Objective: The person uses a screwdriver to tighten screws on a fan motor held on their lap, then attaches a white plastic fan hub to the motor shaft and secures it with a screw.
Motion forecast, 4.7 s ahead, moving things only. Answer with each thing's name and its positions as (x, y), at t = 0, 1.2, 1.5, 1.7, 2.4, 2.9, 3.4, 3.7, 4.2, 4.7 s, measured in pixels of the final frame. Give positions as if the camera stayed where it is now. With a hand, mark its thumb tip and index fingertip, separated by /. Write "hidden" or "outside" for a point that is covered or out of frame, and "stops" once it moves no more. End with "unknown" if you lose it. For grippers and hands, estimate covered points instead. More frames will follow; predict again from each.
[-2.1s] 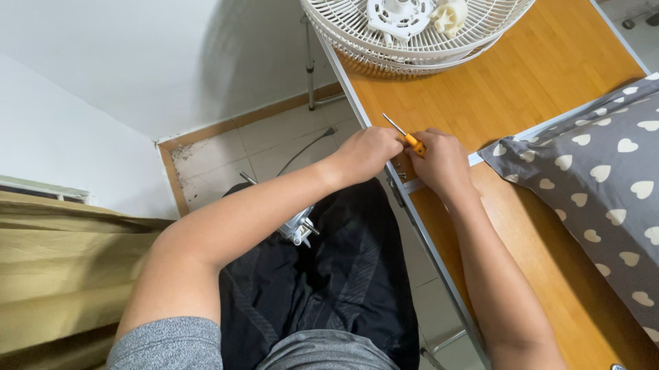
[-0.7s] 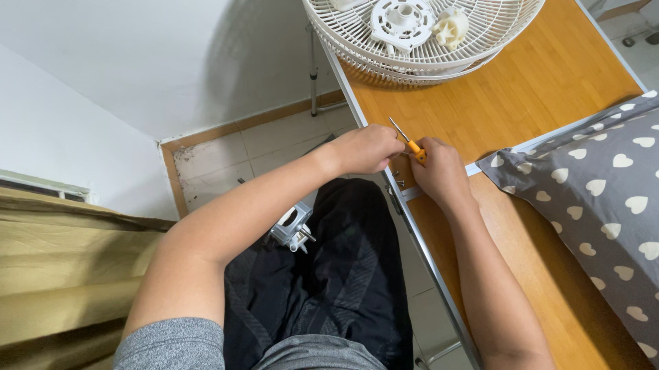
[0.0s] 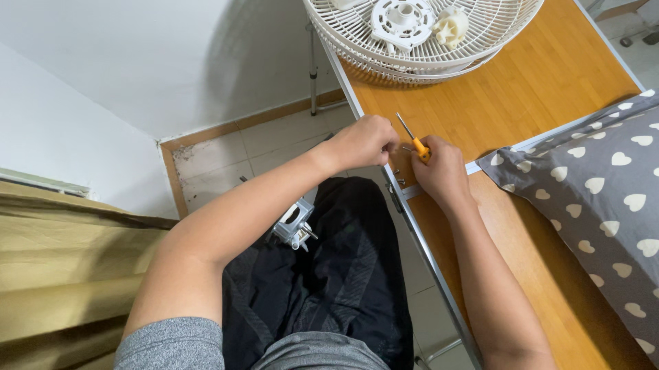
orange-handled screwdriver: (417, 144) (376, 192) (358, 194) (352, 196) (346, 205) (343, 205) (343, 211) stops
silver fan motor: (293, 221) (293, 221) (292, 208) (289, 206) (280, 216) (279, 215) (278, 217) (280, 219) (276, 228) (278, 227)
long metal bolt: (408, 148) (340, 196) (328, 199) hidden hidden hidden hidden hidden hidden hidden
left hand: (389, 153)/(391, 150) (289, 126)/(290, 121) (286, 147)/(288, 140) (302, 173)/(306, 168) (305, 183)/(309, 183) (312, 188)/(313, 193) (311, 201)/(312, 199) (311, 199)/(313, 202) (303, 201)/(301, 206) (300, 202)/(302, 205)
right hand: (414, 153)/(420, 145) (347, 198)/(348, 196) (332, 202)/(331, 198) (325, 202)/(325, 200) (318, 212)/(316, 206) (315, 217)/(316, 210) (318, 212)/(320, 213) (318, 216)/(319, 216) (318, 213)/(317, 212) (317, 211)/(318, 209)

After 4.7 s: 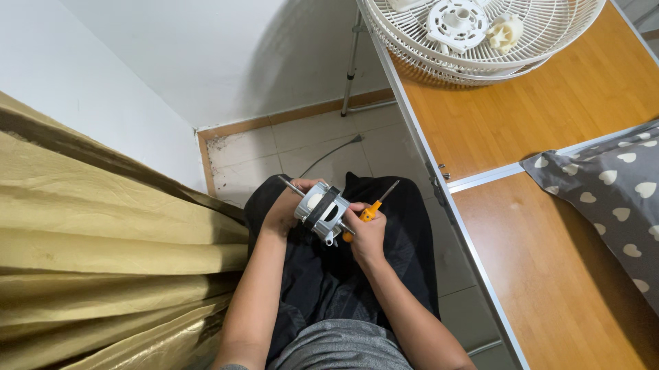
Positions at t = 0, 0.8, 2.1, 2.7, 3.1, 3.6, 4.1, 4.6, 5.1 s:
orange-handled screwdriver: (373, 209) (373, 194) (367, 191) (364, 192) (364, 192) (364, 190) (364, 191) (366, 193) (369, 189)
left hand: (331, 194)/(333, 198) (346, 179)/(346, 174) (337, 178)/(339, 173) (338, 185)/(340, 177) (337, 181)/(339, 177) (332, 179)/(336, 172) (328, 178)/(331, 174) (319, 176)/(322, 170) (299, 198)/(292, 172)

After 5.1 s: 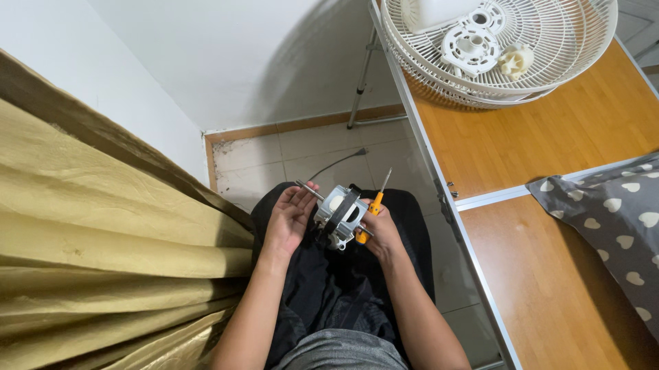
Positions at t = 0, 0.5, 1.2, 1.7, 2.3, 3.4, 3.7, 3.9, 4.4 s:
orange-handled screwdriver: (377, 201) (386, 200) (367, 259) (368, 247) (377, 254) (383, 202) (380, 200) stops
left hand: (307, 206)/(301, 180) (273, 209)/(272, 193) (323, 253)/(345, 199) (341, 260)/(352, 205) (350, 239)/(354, 233) (325, 173)/(326, 169) (338, 181)/(339, 177) (339, 181)/(340, 178) (347, 183)/(351, 183)
right hand: (352, 205)/(353, 203) (366, 199)/(362, 193) (346, 251)/(347, 242) (351, 245)/(352, 240) (354, 240)/(358, 234) (363, 200)/(358, 195) (356, 202)/(358, 201) (353, 201)/(354, 196) (353, 206)/(356, 199)

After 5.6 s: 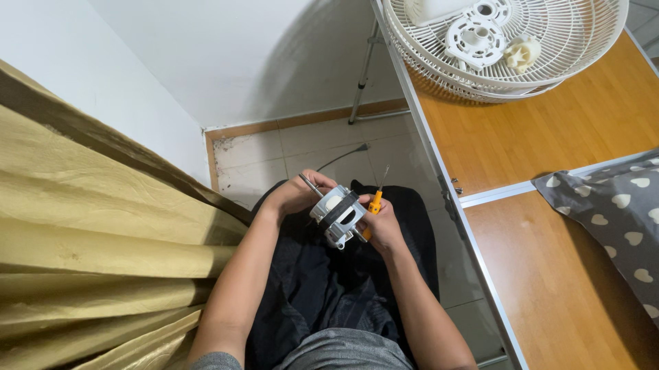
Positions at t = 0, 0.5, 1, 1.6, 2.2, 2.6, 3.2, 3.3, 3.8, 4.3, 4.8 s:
orange-handled screwdriver: (376, 199) (376, 200) (374, 201) (374, 199) (374, 199) (374, 200) (377, 201) (379, 204) (359, 219) (322, 219) (333, 217)
silver fan motor: (338, 213) (339, 214) (335, 213) (335, 211) (334, 211) (335, 211) (339, 212) (337, 213) (311, 205) (302, 187) (304, 188)
left hand: (344, 187)/(351, 191) (350, 194)/(354, 199) (342, 196)/(345, 200) (338, 192)/(344, 193) (344, 194)/(348, 195) (345, 193)/(351, 194) (342, 182)/(347, 183) (328, 177)/(332, 174) (274, 196)/(274, 191) (304, 213)/(303, 206) (306, 208)/(306, 202)
right hand: (353, 208)/(355, 200) (353, 206)/(355, 201) (349, 206)/(350, 201) (350, 204)/(349, 200) (349, 205)/(349, 201) (349, 204)/(349, 201) (353, 206)/(355, 203) (354, 210)/(357, 206) (331, 217)/(336, 216) (311, 209)/(316, 209) (315, 212)/(317, 208)

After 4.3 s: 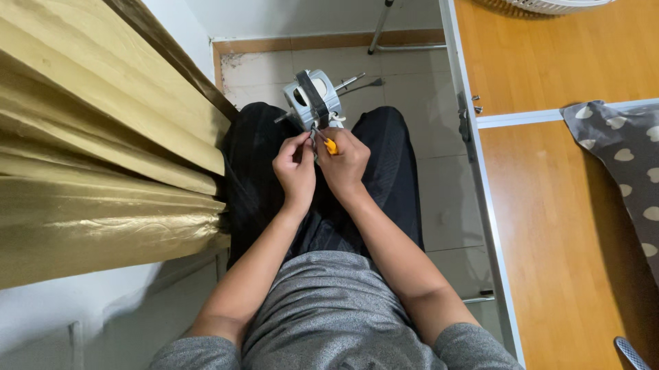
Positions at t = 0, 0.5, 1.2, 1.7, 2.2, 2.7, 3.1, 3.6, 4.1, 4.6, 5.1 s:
orange-handled screwdriver: (329, 145) (340, 145) (353, 155) (357, 155) (353, 156) (355, 161) (362, 139) (363, 130) stops
left hand: (311, 138)/(310, 131) (314, 133)/(314, 127) (321, 147)/(318, 142) (328, 147)/(328, 142) (328, 149)/(329, 143) (326, 150)/(324, 145) (314, 143)/(318, 137) (320, 139)/(323, 137) stops
right hand: (319, 134)/(324, 133) (323, 137)/(326, 133) (328, 153)/(330, 146) (336, 148)/(334, 140) (336, 150)/(334, 143) (332, 153)/(335, 146) (338, 134)/(340, 133) stops

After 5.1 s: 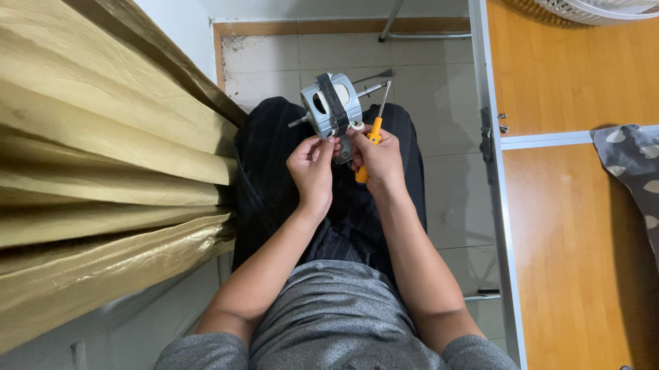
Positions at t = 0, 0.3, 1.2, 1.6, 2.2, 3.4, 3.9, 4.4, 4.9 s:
orange-handled screwdriver: (376, 127) (377, 126) (378, 129) (381, 128) (379, 129) (379, 134) (381, 134) (384, 137) (384, 140)
right hand: (351, 131)/(350, 135) (353, 129)/(353, 135) (353, 131)/(354, 135) (354, 133)/(355, 138) (353, 132)/(353, 137) (358, 139)/(353, 137) (359, 141)/(354, 137) (361, 142)/(355, 140) (367, 145)/(359, 141)

